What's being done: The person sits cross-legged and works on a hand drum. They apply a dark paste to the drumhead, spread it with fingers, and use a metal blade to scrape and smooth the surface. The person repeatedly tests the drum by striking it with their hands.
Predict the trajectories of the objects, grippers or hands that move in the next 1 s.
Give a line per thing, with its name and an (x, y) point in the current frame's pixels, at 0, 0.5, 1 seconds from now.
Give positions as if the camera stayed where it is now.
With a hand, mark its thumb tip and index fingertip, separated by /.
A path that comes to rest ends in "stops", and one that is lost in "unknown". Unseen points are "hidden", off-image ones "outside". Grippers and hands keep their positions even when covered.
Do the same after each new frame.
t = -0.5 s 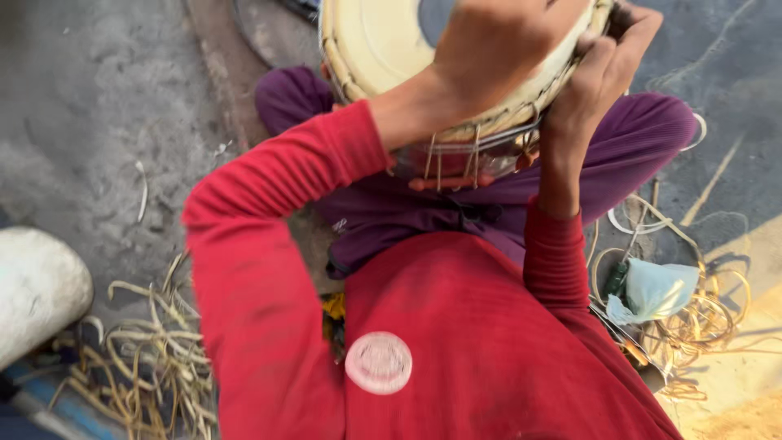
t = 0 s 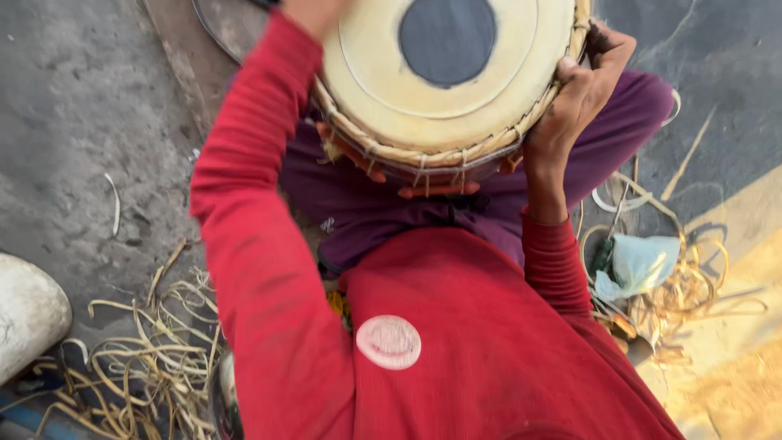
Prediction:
hand drum with cream head and dark center: (446, 67) (451, 91) (468, 93)
right hand: (571, 61)/(585, 28) (572, 105)/(591, 69) (580, 87)/(620, 45)

